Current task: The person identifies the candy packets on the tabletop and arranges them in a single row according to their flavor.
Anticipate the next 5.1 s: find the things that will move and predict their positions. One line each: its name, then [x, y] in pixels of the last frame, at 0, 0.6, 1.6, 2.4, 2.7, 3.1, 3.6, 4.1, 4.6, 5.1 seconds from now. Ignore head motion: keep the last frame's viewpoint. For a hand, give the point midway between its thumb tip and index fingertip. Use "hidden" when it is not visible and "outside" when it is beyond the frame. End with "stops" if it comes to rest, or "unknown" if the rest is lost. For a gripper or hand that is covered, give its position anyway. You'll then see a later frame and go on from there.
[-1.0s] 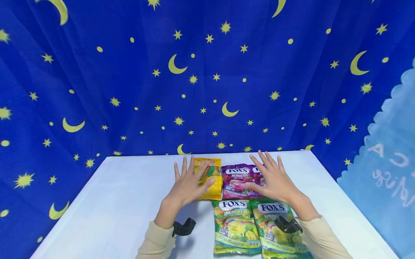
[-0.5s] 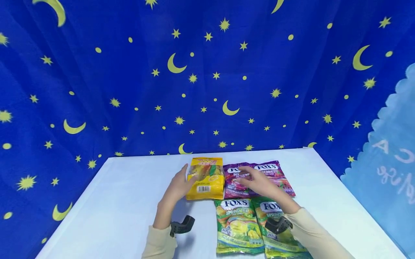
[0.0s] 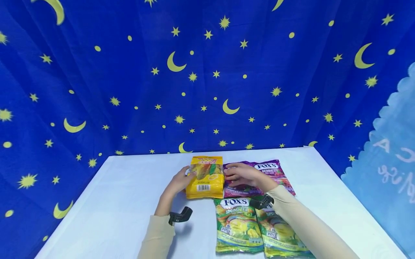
yellow mango candy packet: [206, 177] [205, 178] [205, 177] [195, 179] [185, 179] [168, 180] [155, 182] stops
left hand: [190, 169] [189, 169] [188, 171] [176, 174] [167, 174] [149, 176] [134, 179] [131, 179] [131, 179] [132, 174]
right hand: [224, 170] [215, 173] [214, 173] [205, 174] [198, 173] [182, 173] [169, 177] [167, 177] [169, 177] [175, 175]

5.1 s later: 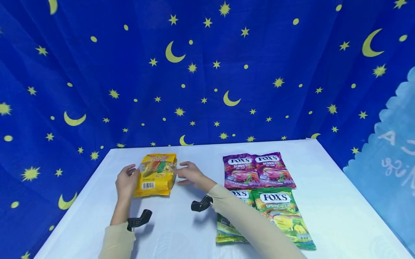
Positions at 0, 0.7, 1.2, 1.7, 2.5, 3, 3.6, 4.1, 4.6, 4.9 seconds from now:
green Fox's Spring Tea candy packet: [235, 218] [235, 218] [235, 218] [235, 218] [236, 217] [235, 220] [233, 218] [229, 205] [215, 193] [207, 188]
left hand: [134, 167] [190, 180] [206, 196] [216, 205] [220, 208] [219, 212] [217, 211] [213, 200] [201, 187] [194, 182]
right hand: [175, 168] [206, 179] [235, 189] [250, 200] [250, 205] [248, 210] [246, 209] [241, 197] [226, 186] [218, 182]

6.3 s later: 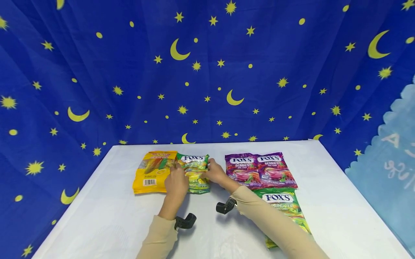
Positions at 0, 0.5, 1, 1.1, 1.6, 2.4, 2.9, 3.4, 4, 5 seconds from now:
green Fox's Spring Tea candy packet: [194, 173] [192, 173] [192, 173] [192, 173] [192, 174] [185, 174] stops
green Fox's Spring Tea candy packet: [285, 216] [285, 216] [285, 216] [285, 216] [285, 216] [285, 216] [285, 216] [283, 219] [281, 221] [262, 218]
left hand: [181, 171] [178, 170] [177, 168] [177, 168] [183, 170] [229, 195] [254, 211] [263, 217] [263, 217] [247, 208]
right hand: [201, 170] [199, 170] [200, 170] [200, 170] [200, 172] [246, 179] [283, 192] [294, 210] [294, 214] [274, 210]

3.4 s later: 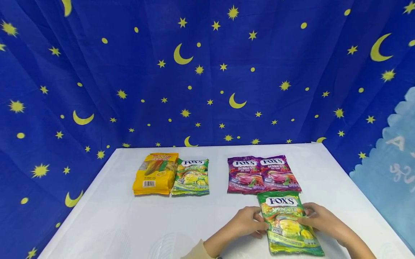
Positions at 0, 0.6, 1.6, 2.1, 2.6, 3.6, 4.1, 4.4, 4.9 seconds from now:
green Fox's Spring Tea candy packet: [287, 222] [285, 224] [266, 221] [249, 204] [238, 196] [223, 178] [219, 175] stops
left hand: [266, 220] [267, 221] [250, 211] [232, 193] [222, 185] [208, 172] stops
right hand: [298, 214] [298, 217] [278, 213] [260, 195] [250, 187] [234, 171] [230, 168] stops

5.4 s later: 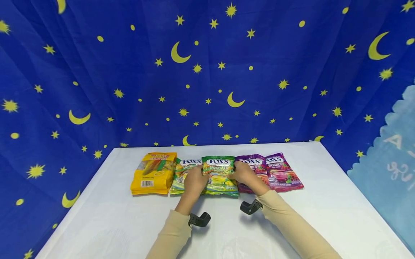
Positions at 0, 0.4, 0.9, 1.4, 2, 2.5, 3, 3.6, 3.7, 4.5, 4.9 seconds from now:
left hand: [204, 171] [204, 170] [227, 171] [242, 172] [243, 171] [243, 169] [239, 170] [234, 173] [233, 173] [229, 171] [230, 171]
right hand: [229, 173] [230, 171] [246, 166] [262, 167] [268, 170] [269, 172] [268, 171] [263, 171] stops

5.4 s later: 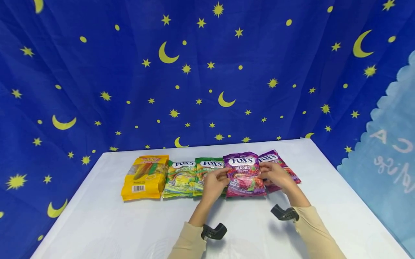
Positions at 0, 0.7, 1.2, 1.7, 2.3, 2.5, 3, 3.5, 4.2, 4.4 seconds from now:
purple Fox's Berries candy packet: [278, 170] [278, 170] [278, 170] [275, 172] [279, 175] [282, 178] [285, 179] [286, 175] [254, 172] [247, 172]
left hand: [228, 174] [230, 179] [230, 178] [264, 180] [262, 179] [265, 182] [266, 183] [267, 179] [237, 168] [230, 167]
right hand: [257, 171] [257, 173] [259, 169] [275, 161] [287, 166] [289, 169] [291, 166] [293, 160] [265, 164] [259, 166]

